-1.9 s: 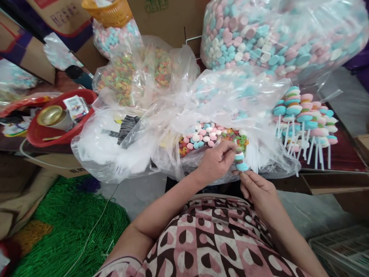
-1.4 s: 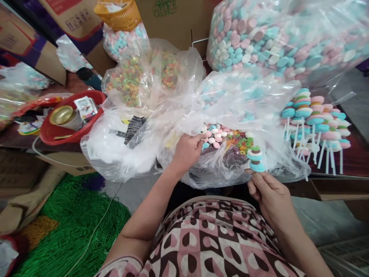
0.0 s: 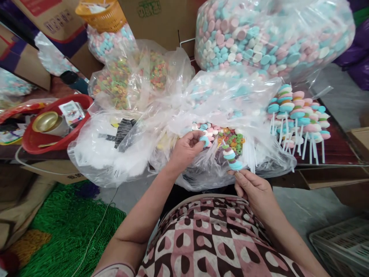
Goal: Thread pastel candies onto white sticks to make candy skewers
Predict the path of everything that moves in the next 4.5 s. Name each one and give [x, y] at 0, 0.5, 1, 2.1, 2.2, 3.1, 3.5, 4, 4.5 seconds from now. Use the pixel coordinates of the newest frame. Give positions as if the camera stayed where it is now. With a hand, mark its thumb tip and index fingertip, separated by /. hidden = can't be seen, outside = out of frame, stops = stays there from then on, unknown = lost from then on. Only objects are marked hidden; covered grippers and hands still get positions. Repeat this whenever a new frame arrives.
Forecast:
blue candy skewer on a white stick: [232, 160] [226, 162] [227, 163] [228, 156] [232, 156] [325, 120] stops
dark gummy ring: [227, 148] [220, 152] [221, 153] hidden hidden hidden hidden hidden hidden
blue and white marshmallow: [205, 141] [212, 142] [216, 144] [216, 143] [218, 142] [323, 111] stops
left hand: [206, 142]/[206, 135] [213, 141]/[213, 135] [215, 148]/[220, 142] [216, 134]/[217, 133] [215, 134]/[217, 130] [208, 139]/[210, 136] [206, 142]/[209, 139] [214, 151]/[220, 147] [217, 158]/[224, 156]
right hand: [234, 173]/[227, 175] [229, 174]/[223, 177] [232, 176]/[225, 181] [236, 163]/[231, 168] [243, 163]/[235, 168] unknown

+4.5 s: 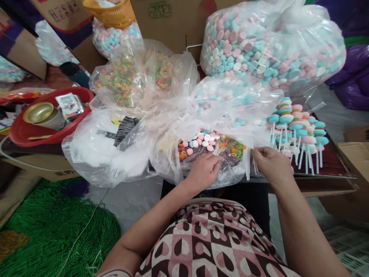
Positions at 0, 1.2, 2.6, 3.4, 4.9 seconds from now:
white stick for pink candy skewer: [255, 163] [243, 153] [309, 177] hidden [240, 164]
pink and white marshmallow: hidden hidden hidden [200, 146] [212, 148]
left hand: [219, 163]/[225, 161] [245, 120]/[243, 109] [229, 152]/[225, 150] [201, 145]/[200, 143] [218, 147]/[218, 149]
right hand: [252, 150]/[251, 153] [254, 170]/[245, 165] [304, 174]/[299, 172] [211, 147]/[213, 147] [235, 155]/[226, 153]

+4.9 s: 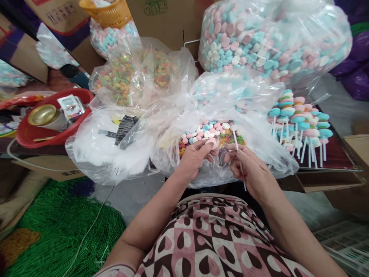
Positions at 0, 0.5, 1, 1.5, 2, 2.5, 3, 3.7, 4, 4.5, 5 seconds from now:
white stick for pink candy skewer: [240, 159] [229, 161] [229, 163] [228, 164] [228, 165] [226, 165] [233, 154] [256, 163] [255, 163] [238, 157] [226, 162]
pink and white marshmallow: [211, 144] [216, 145] [215, 147] [215, 146] [218, 149] [213, 145] [236, 162] [257, 165] [255, 165] [241, 165] [231, 170]
dark gummy ring: hidden hidden hidden hidden hidden hidden hidden hidden hidden [229, 149] [216, 148]
left hand: [217, 142]/[218, 145] [220, 145]/[221, 141] [219, 146]/[219, 142] [220, 146]/[218, 142] [223, 150]/[222, 148] [218, 149]/[218, 142] [229, 163]/[238, 155] [228, 148]/[228, 148] [230, 151]/[229, 151] [229, 143]/[230, 147] [214, 142]/[214, 143]
right hand: [234, 150]/[226, 149] [229, 166]/[219, 165] [229, 167]/[220, 168] [227, 168]/[218, 169] [226, 167]/[218, 167] [227, 172]/[219, 172] [235, 166]/[234, 177] [254, 169]/[247, 174] [253, 169]/[246, 174] [242, 173]/[235, 176] [233, 176]/[227, 181]

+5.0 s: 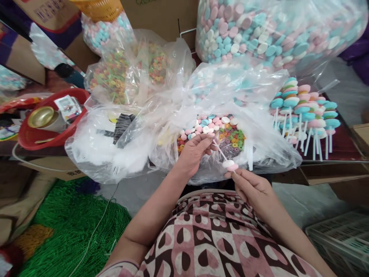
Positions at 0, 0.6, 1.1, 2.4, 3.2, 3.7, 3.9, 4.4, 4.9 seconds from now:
white stick for pink candy skewer: [225, 158] [227, 156] [223, 157] [258, 157] [246, 156] [239, 157] stops
pink and white marshmallow: [230, 165] [232, 165] [227, 166] [261, 163] [251, 164] [244, 165] stops
left hand: [212, 137]/[212, 138] [218, 137]/[219, 136] [218, 137]/[220, 137] [235, 148]/[233, 143] [236, 139]/[232, 138] [234, 138]/[228, 137] [234, 137]/[227, 137] [239, 142]/[230, 139] [237, 141]/[231, 139]
right hand: [233, 172]/[227, 177] [233, 172]/[227, 178] [230, 172]/[222, 177] [259, 170]/[251, 172] [250, 171]/[242, 174] [246, 173]/[237, 175] stops

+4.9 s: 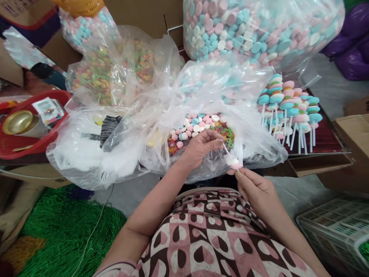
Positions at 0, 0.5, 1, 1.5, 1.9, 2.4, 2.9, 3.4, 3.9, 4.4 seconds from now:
white stick for pink candy skewer: [229, 155] [229, 156] [226, 156] [231, 157] [231, 148] [228, 149] [220, 131] [219, 131] [214, 158] [215, 159]
pink and white marshmallow: [234, 164] [235, 164] [231, 165] [234, 164] [233, 159] [231, 160] [223, 141] [221, 140] [222, 168] [221, 169]
yellow gummy ring: [223, 142] [221, 140] [216, 140] [227, 150] [232, 152] [230, 152] [220, 132] [219, 132] [216, 160] [216, 161]
white and blue marshmallow: hidden hidden hidden hidden hidden hidden [210, 148] [208, 150] [202, 140] [203, 141]
left hand: [225, 140]/[220, 138] [226, 141]/[217, 139] [218, 138]/[213, 138] [227, 148]/[230, 150] [195, 136]/[197, 133] [190, 140]/[188, 137] [207, 147]/[206, 146] [211, 147]/[208, 142] [203, 138]/[201, 132] [202, 142]/[203, 135]
right hand: [235, 171]/[227, 173] [235, 172]/[227, 175] [232, 172]/[224, 175] [231, 170]/[228, 175] [229, 164]/[226, 168] [228, 165]/[223, 168] [214, 149]/[213, 149] [219, 150]/[215, 152] [221, 177]/[215, 180] [221, 178]/[216, 180]

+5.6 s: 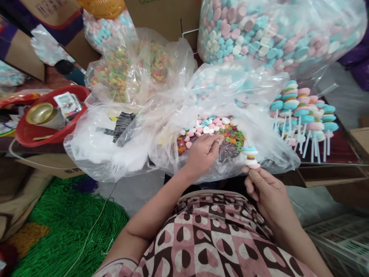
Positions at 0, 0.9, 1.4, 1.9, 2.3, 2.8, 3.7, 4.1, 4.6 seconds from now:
white stick for pink candy skewer: [251, 158] [251, 162] [240, 162] [237, 163] [236, 161] [242, 158] [242, 158] [240, 158] [231, 158]
pink and white marshmallow: [253, 164] [253, 169] [243, 169] [240, 169] [239, 168] [244, 165] [245, 165] [243, 166] [235, 166]
yellow gummy ring: [251, 157] [251, 162] [240, 162] [237, 163] [237, 162] [243, 159] [243, 160] [240, 160] [232, 160]
white and blue marshmallow: [250, 151] [249, 155] [238, 155] [235, 157] [235, 156] [242, 153] [242, 153] [239, 154] [229, 153]
orange gummy ring: hidden [231, 135] [232, 141] [230, 143] [233, 149] [241, 148] [240, 147] [237, 147] [225, 147]
left hand: [219, 143]/[226, 139] [232, 136]/[233, 137] [232, 139]/[230, 139] [229, 141]/[228, 141] [232, 143]/[233, 150] [213, 135]/[216, 134] [210, 135]/[210, 135] [212, 142]/[214, 139] [220, 141]/[218, 137]
right hand: [248, 168]/[242, 172] [252, 174]/[242, 177] [242, 174]/[234, 178] [240, 174]/[232, 178] [239, 172]/[230, 177] [240, 169]/[234, 173] [242, 170]/[235, 174] [240, 171]/[232, 174] [234, 169]/[225, 174]

